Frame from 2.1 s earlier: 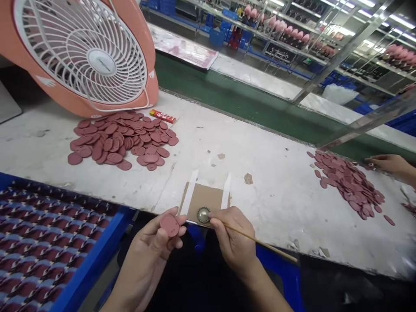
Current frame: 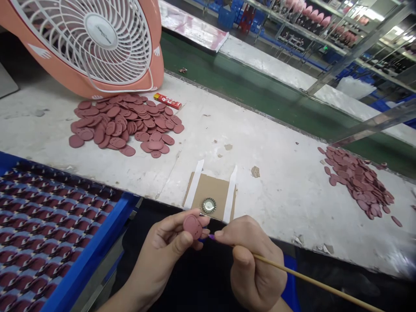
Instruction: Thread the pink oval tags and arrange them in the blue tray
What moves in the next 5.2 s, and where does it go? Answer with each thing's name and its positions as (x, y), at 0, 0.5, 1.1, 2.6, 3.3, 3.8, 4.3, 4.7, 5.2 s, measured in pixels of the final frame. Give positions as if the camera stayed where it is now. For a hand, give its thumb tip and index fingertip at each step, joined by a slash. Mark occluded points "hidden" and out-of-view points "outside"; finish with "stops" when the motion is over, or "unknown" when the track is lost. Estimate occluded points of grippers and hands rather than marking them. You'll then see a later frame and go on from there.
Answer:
wooden stick tool with purple needle tip: (289, 271) (294, 262) (307, 244) hidden hidden (334, 263) (319, 305) (306, 299) (298, 299)
pink oval tag: (192, 227) (192, 226) (192, 224) hidden hidden (226, 243) (225, 255) (224, 254) (222, 250)
small maroon figurine: (183, 71) (183, 71) (183, 71) (183, 71) (300, 56) (266, 220) (240, 237) (233, 241) (228, 243)
right hand: (242, 250)/(220, 241) (246, 234)/(226, 226) (240, 214)/(226, 214) (236, 90)/(239, 88) (256, 90)/(255, 93) (280, 231)/(274, 220) (250, 253)/(253, 244) (241, 258)/(244, 249) (236, 257)/(237, 251)

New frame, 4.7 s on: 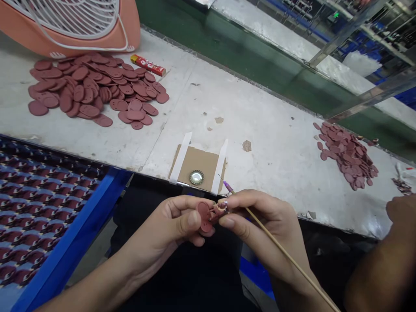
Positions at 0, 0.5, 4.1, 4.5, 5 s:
wooden stick tool with purple needle tip: (280, 248) (272, 248) (226, 250) (249, 235) (245, 236)
pink oval tag: (204, 217) (202, 214) (188, 250) (194, 212) (192, 213)
small maroon figurine: (219, 210) (214, 212) (207, 279) (203, 207) (202, 207)
left hand: (205, 211)/(213, 210) (204, 208)/(212, 208) (198, 281)/(198, 239) (191, 199)/(200, 207) (189, 201)/(196, 211)
right hand: (219, 218)/(222, 209) (216, 219)/(215, 211) (205, 276)/(197, 263) (220, 213)/(214, 197) (207, 208)/(199, 197)

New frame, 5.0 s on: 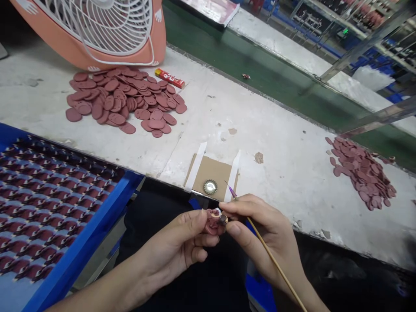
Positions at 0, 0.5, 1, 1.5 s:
wooden stick tool with purple needle tip: (270, 254) (270, 254) (270, 255) (255, 250)
pink oval tag: (212, 224) (212, 227) (211, 225) (218, 202)
left hand: (210, 212)/(215, 222) (212, 217)/(213, 223) (208, 216)/(210, 220) (201, 206)/(209, 206)
right hand: (228, 221)/(220, 209) (219, 230)/(217, 221) (219, 226)/(215, 220) (226, 218)/(222, 210)

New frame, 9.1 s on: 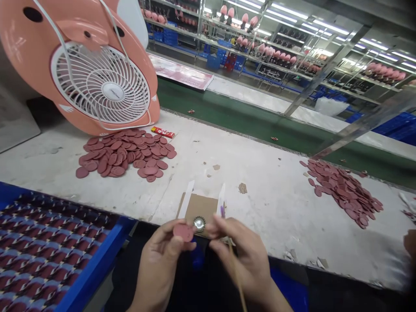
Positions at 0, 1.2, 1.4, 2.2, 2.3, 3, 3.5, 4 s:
wooden stick tool with purple needle tip: (233, 264) (242, 278) (240, 279) (251, 234) (256, 237) (247, 263) (252, 229) (265, 245)
pink oval tag: (183, 232) (187, 249) (188, 250) (181, 243) (181, 243) (184, 246) (182, 241) (184, 241)
left hand: (184, 232)/(183, 224) (186, 248)/(195, 239) (188, 249)/(196, 240) (181, 239)/(187, 233) (182, 239)/(188, 232) (184, 244)/(191, 235) (184, 238)/(190, 231) (185, 240)/(191, 232)
right hand: (217, 239)/(214, 217) (226, 277)/(208, 266) (222, 276)/(205, 265) (215, 224)/(207, 226) (219, 226)/(209, 228) (213, 256)/(198, 255) (216, 220)/(207, 223) (227, 234)/(211, 237)

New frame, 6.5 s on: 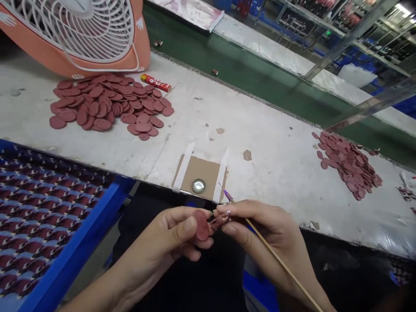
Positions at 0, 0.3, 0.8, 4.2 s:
wooden stick tool with purple needle tip: (273, 253) (267, 251) (260, 253) (244, 217)
small maroon figurine: (220, 218) (212, 221) (206, 223) (183, 222)
left hand: (202, 217)/(210, 226) (203, 219)/(211, 230) (202, 216)/(212, 228) (197, 232)/(206, 218)
right hand: (224, 225)/(219, 215) (217, 224)/(211, 219) (215, 226)/(208, 220) (223, 243)/(221, 218)

